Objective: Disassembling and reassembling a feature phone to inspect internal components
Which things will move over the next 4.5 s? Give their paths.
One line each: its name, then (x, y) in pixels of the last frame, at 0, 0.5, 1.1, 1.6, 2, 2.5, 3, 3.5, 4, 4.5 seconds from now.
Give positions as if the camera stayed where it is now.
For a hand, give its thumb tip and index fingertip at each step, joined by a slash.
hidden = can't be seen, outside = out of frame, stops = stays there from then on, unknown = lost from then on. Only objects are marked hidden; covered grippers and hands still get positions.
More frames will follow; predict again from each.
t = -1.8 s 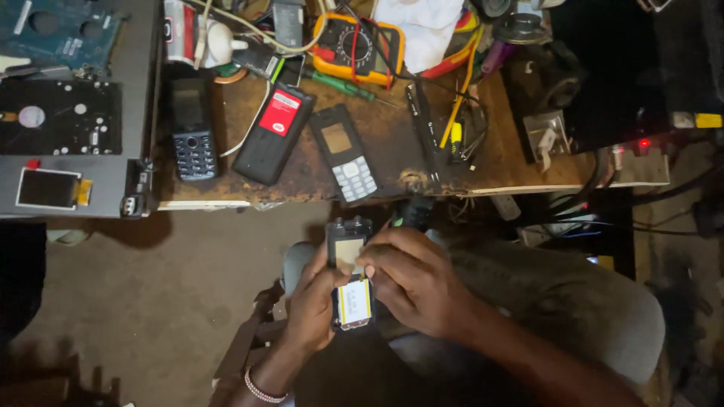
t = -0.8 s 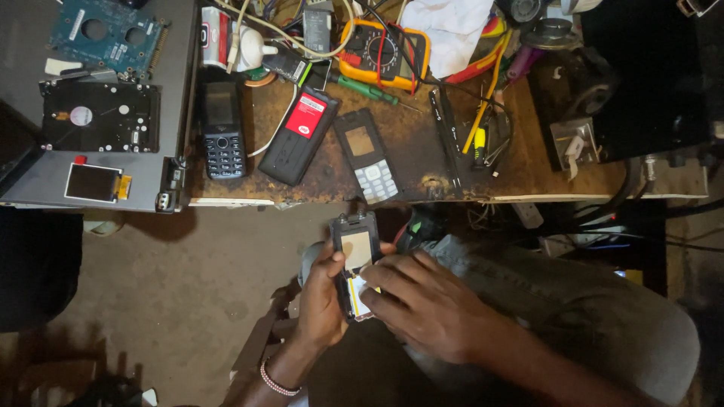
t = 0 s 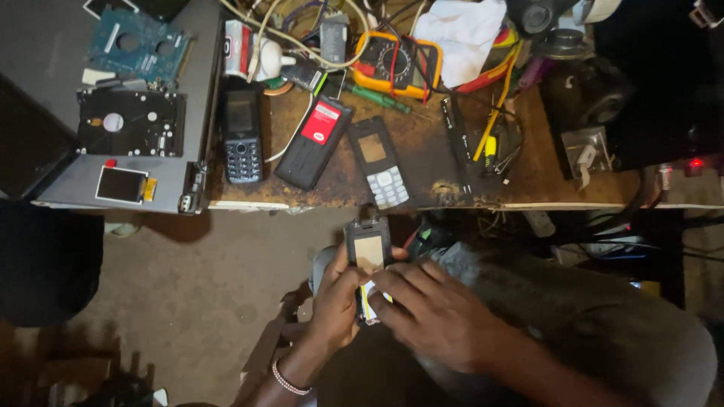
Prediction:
black feature phone body with screen and circuit board: (370, 269) (379, 276) (380, 276) (376, 277) (374, 276) (379, 282) (379, 283) (377, 282) (374, 282) (359, 270)
left hand: (372, 272)/(390, 246) (365, 260)/(385, 238) (367, 260)/(387, 239) (345, 251)/(400, 245) (341, 249)/(393, 233) (344, 255)/(398, 238) (345, 254)/(399, 239) (343, 253)/(398, 238) (338, 252)/(395, 239) (314, 243)/(381, 235)
right hand: (386, 311)/(374, 295) (415, 274)/(400, 249) (408, 273)/(405, 234) (410, 269)/(419, 196) (472, 303)/(501, 184) (566, 33)/outside (537, 35)/outside (534, 34)/outside (446, 121)/(430, 122) (382, 192)/(408, 141)

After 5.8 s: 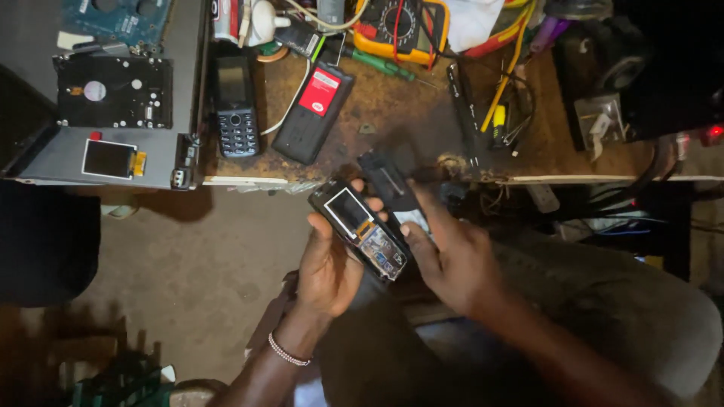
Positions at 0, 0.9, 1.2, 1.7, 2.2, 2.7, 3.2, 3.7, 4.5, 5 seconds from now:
black feature phone body with screen and circuit board: (360, 232) (352, 226) (355, 222) (365, 225) (388, 238) (389, 246) (387, 252) (392, 255) stops
black phone front cover with keypad: (395, 200) (368, 219) (367, 220) (376, 226) (406, 239) (410, 243) (415, 247) (420, 251) (415, 254) (412, 257)
left hand: (312, 214)/(359, 184) (345, 235)/(359, 196) (344, 231)/(355, 189) (358, 242)/(366, 189) (400, 268)/(372, 202) (397, 283)/(368, 212) (402, 292)/(369, 218) (406, 296)/(374, 225) (405, 293)/(380, 224) (402, 296)/(386, 221)
right hand: (409, 229)/(410, 184) (387, 261)/(378, 213) (379, 269)/(368, 215) (375, 279)/(386, 218) (383, 265)/(370, 217) (381, 278)/(371, 233) (376, 278)/(372, 230) (385, 289)/(376, 227) (390, 294)/(375, 228) (383, 288)/(374, 232)

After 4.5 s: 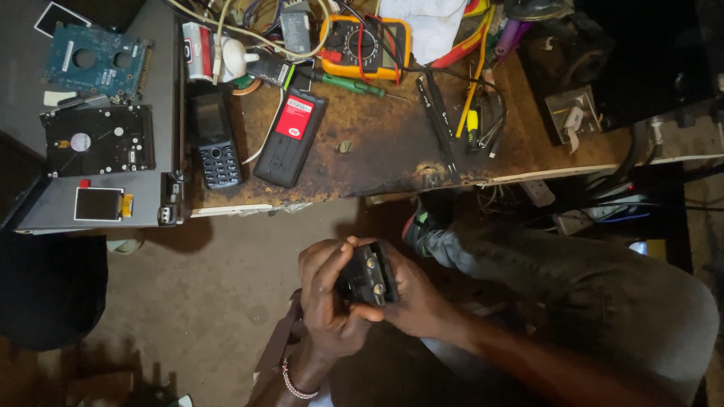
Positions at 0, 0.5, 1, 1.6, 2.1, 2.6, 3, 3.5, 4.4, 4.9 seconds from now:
black feature phone body with screen and circuit board: (364, 276) (367, 276) (358, 262) (376, 288) (375, 287) (375, 287) (373, 287) (373, 289) (327, 272) (330, 274)
black phone front cover with keypad: (385, 271) (382, 275) (365, 262) (384, 288) (382, 287) (381, 287) (379, 287) (377, 289) (325, 275) (327, 279)
left hand: (374, 313)/(347, 246) (370, 316)/(353, 243) (373, 282)/(357, 225) (382, 302)/(397, 266) (383, 302)/(400, 278) (381, 301)/(399, 297) (382, 298)/(402, 289) (390, 298)/(396, 291) (332, 265)/(347, 249) (316, 261)/(331, 250)
right hand: (364, 314)/(350, 248) (357, 309)/(350, 252) (378, 307)/(363, 266) (395, 282)/(372, 269) (389, 288)/(362, 266) (388, 280)/(365, 263) (387, 290)/(361, 265) (386, 291)/(367, 279) (358, 296)/(352, 270) (361, 298)/(372, 291)

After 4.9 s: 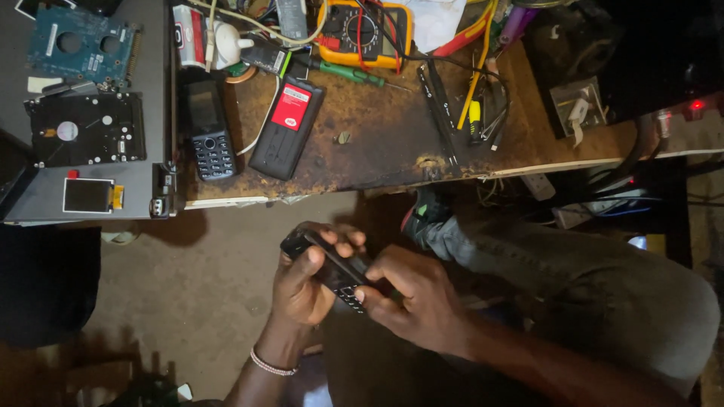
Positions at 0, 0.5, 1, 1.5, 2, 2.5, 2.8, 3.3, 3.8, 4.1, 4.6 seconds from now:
black feature phone body with screen and circuit board: (330, 266) (335, 275) (359, 261) (351, 250) (359, 257) (347, 248) (339, 243) (331, 239) (334, 236) (328, 246) (332, 247)
black phone front cover with keypad: (328, 270) (335, 280) (359, 263) (351, 252) (359, 259) (347, 250) (339, 245) hidden hidden hidden (330, 253)
left hand: (317, 252)/(332, 241) (345, 270)/(352, 259) (299, 244)/(331, 199) (311, 245)/(322, 220) (323, 250)/(339, 241) (298, 237)/(312, 227) (287, 233)/(298, 222) (285, 230)/(315, 187) (288, 230)/(316, 187) (253, 233)/(313, 190) (265, 230)/(302, 212)
right hand: (362, 290)/(373, 283) (362, 292)/(358, 275) (373, 245)/(353, 242) (362, 269)/(374, 249) (362, 274)/(373, 250) (352, 287)/(373, 246) (366, 267)/(375, 250) (370, 245)/(366, 238) (365, 260)/(356, 250) (354, 279)/(348, 261) (350, 275)/(351, 243)

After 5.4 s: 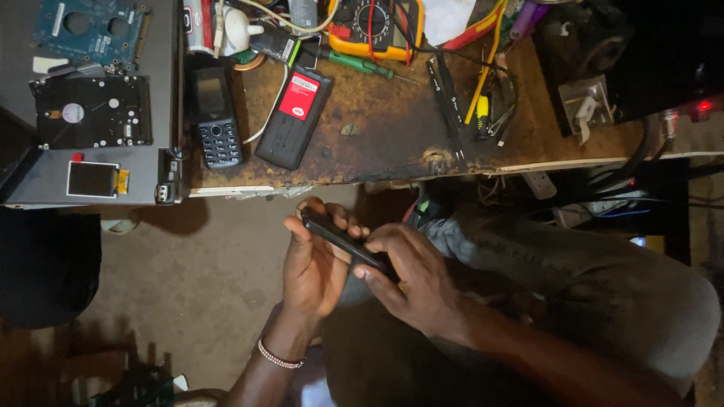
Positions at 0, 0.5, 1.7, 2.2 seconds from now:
black feature phone body with screen and circuit board: (347, 244) (352, 240) (378, 241) (328, 235)
black phone front cover with keypad: (346, 246) (350, 243) (379, 248) hidden
left hand: (291, 222)/(323, 215) (303, 220)/(323, 212) (370, 244)/(372, 214) (284, 217)/(339, 193)
right hand: (361, 269)/(369, 251) (368, 259)/(372, 249) (388, 237)/(392, 224) (337, 155)/(341, 139)

